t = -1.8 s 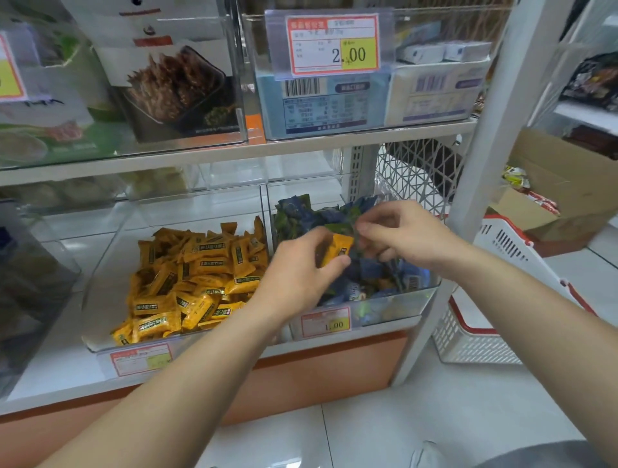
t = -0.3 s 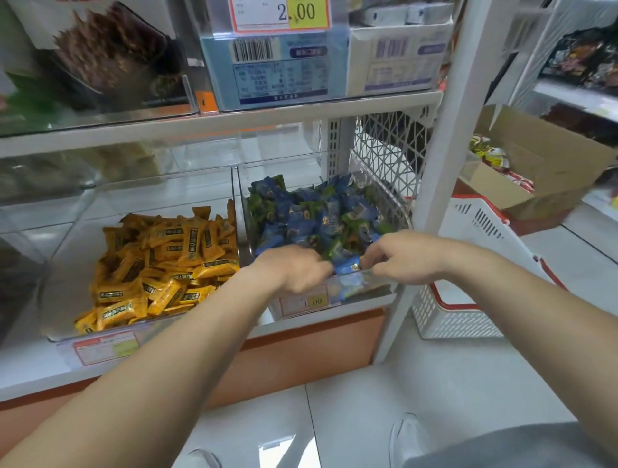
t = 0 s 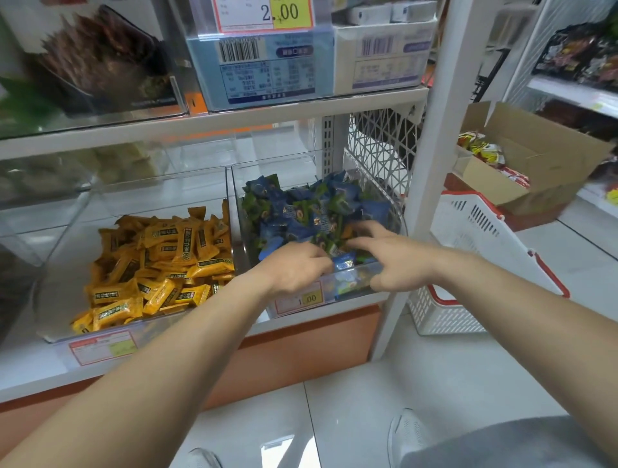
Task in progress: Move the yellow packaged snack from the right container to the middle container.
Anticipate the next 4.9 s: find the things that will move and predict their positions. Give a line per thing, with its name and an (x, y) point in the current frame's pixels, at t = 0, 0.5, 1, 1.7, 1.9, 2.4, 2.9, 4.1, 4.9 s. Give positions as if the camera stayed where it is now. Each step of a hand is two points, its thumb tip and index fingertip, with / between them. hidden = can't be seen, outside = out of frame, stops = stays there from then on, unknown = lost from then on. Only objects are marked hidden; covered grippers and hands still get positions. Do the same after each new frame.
yellow snack packet: hidden hidden (327, 271) (305, 250) (309, 257) (310, 258) (307, 242) hidden hidden
left hand: (333, 263)/(322, 276) (333, 305)/(321, 294) (348, 290)/(331, 271) (318, 257)/(310, 250) (323, 264)/(317, 257) (323, 264)/(317, 260) (327, 244)/(316, 246) (276, 228)/(274, 210) (323, 266)/(329, 265)
right hand: (365, 284)/(344, 237) (369, 295)/(354, 268) (365, 289)/(363, 275) (343, 266)/(333, 253) (356, 304)/(360, 280) (368, 277)/(373, 274) (349, 253)/(344, 250) (345, 255)/(343, 258) (358, 263)/(349, 265)

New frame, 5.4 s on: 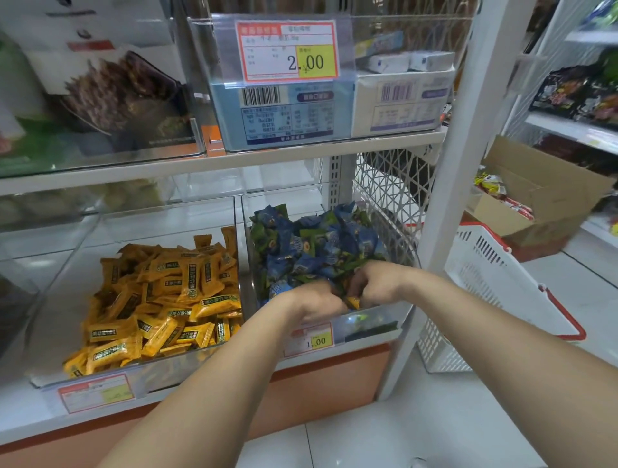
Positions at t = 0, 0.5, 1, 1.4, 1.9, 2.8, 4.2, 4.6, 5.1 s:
small bunch of yellow snack packets: (353, 302) (331, 257) (220, 233) hidden hidden hidden hidden hidden hidden
bunch of yellow snack packets: hidden hidden hidden hidden hidden hidden (334, 240) (323, 240) (282, 218)
left hand: (343, 309)/(338, 314) (333, 250)/(324, 251) (243, 240)/(223, 220) (270, 247)/(262, 225) (338, 286)/(326, 272) (346, 299)/(332, 273) (319, 244)/(321, 233) (311, 236)/(312, 229) (273, 209)/(272, 215)
right hand: (365, 302)/(352, 303) (337, 247)/(340, 241) (352, 265)/(350, 245) (355, 278)/(361, 269) (348, 286)/(345, 266) (345, 302)/(342, 289) (347, 241)/(334, 235) (333, 225)/(321, 220) (295, 226)/(280, 231)

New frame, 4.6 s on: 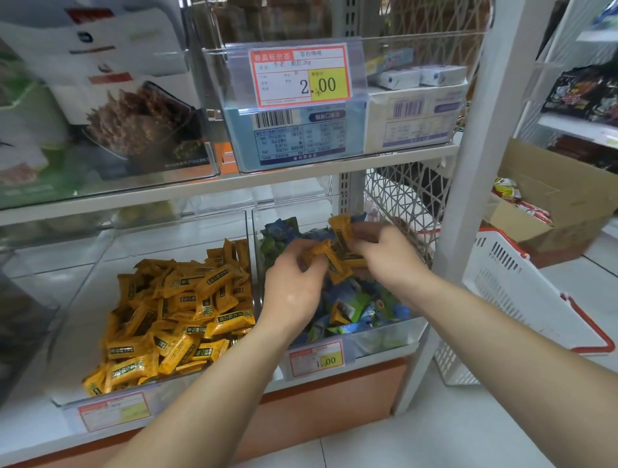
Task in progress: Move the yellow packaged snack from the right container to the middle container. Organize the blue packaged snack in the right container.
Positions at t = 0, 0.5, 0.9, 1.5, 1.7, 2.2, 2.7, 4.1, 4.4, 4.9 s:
bunch of yellow snack packets: (336, 254) (294, 233) (294, 232) (169, 247) (151, 274) hidden hidden hidden hidden hidden
yellow snack packet: (338, 315) (338, 315) (338, 315) (338, 315) (338, 315) (338, 315) (350, 310) (297, 273) (298, 276) (318, 277)
left hand: (324, 251)/(325, 243) (286, 224)/(285, 230) (295, 220)/(295, 228) (188, 244)/(170, 245) (161, 277)/(138, 262) (237, 296)/(238, 262) (316, 290)/(318, 275) (300, 269)/(297, 262) (299, 272)/(297, 264) (320, 280)/(316, 267)
right hand: (346, 239)/(334, 234) (308, 241)/(293, 246) (302, 239)/(301, 242) (218, 261)/(205, 237) (191, 259)/(187, 247) (279, 264)/(276, 249) (339, 320)/(338, 313) (324, 280)/(329, 257) (324, 245)/(322, 241) (335, 279)/(358, 269)

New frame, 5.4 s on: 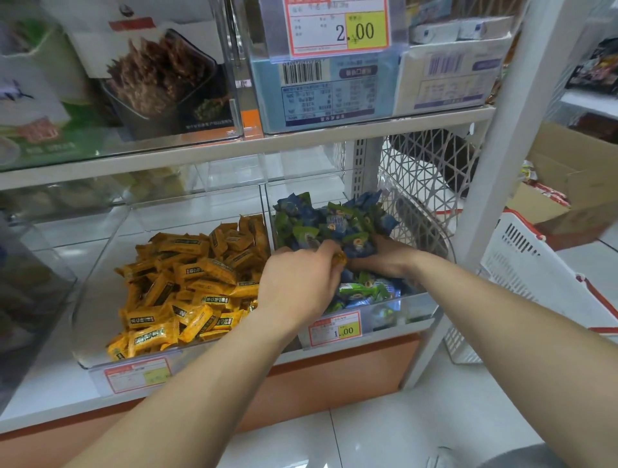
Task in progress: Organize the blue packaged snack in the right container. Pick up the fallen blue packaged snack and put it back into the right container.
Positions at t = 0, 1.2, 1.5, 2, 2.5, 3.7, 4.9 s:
yellow snack packet: (339, 259) (331, 230) (330, 237) (327, 238) (328, 219) (209, 239) hidden
yellow snack packet: hidden (361, 251) (349, 261) (351, 265) (363, 228) hidden hidden
left hand: (342, 259)/(335, 250) (326, 233)/(324, 216) (327, 238)/(326, 223) (327, 242)/(325, 224) (324, 218)/(319, 202) (227, 238)/(210, 224) outside
right hand: (340, 266)/(355, 236) (365, 237)/(341, 220) (347, 261)/(339, 237) (353, 284)/(339, 249) (358, 216)/(360, 198) (267, 262)/(264, 240) outside

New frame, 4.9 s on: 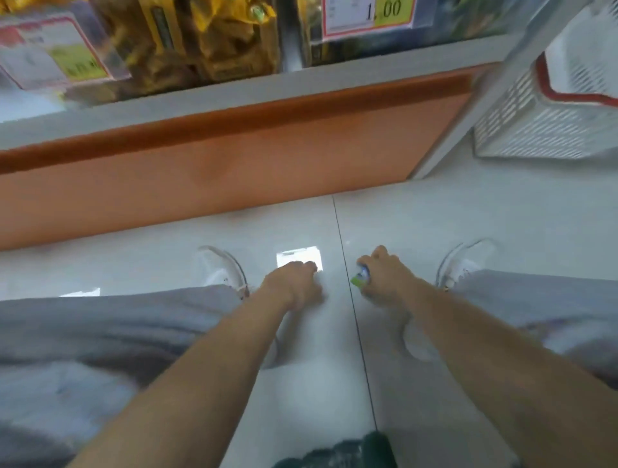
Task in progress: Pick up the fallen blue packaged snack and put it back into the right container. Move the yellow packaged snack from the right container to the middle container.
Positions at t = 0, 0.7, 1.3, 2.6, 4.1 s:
blue and green snack packet: (361, 277) (354, 172) outside hidden hidden
left hand: (317, 283)/(311, 272) (356, 184)/(346, 186) outside outside outside
right hand: (361, 283)/(364, 272) (370, 160)/(384, 172) outside outside outside

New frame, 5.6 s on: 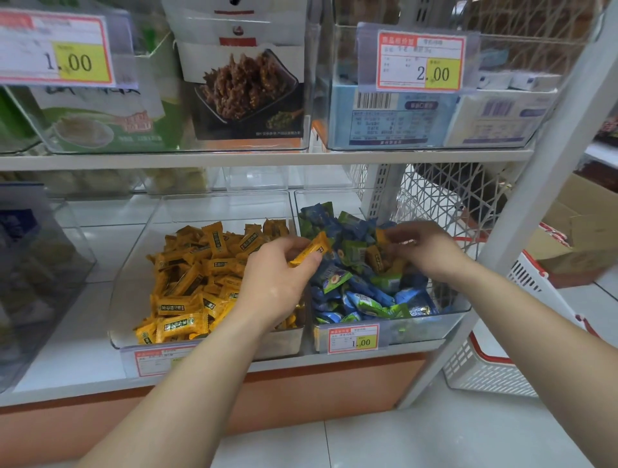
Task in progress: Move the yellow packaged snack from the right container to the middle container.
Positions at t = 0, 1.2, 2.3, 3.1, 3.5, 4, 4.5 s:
yellow snack packet: (311, 250) (280, 231) hidden hidden hidden hidden hidden
yellow snack packet: (381, 243) (305, 235) hidden hidden hidden hidden hidden
bunch of yellow snack packets: hidden hidden (371, 260) (370, 267) (382, 229) (371, 241) (365, 253)
left hand: (318, 248)/(312, 238) (306, 238)/(291, 215) (395, 292)/(387, 281) (394, 294)/(385, 293) (395, 293)/(385, 290) (392, 284)/(365, 217) (375, 264)/(361, 224)
right hand: (384, 247)/(382, 237) (322, 257)/(320, 239) (370, 270)/(364, 247) (373, 281)/(360, 264) (371, 244)/(371, 226) (364, 232)/(356, 237) (362, 236)/(354, 255)

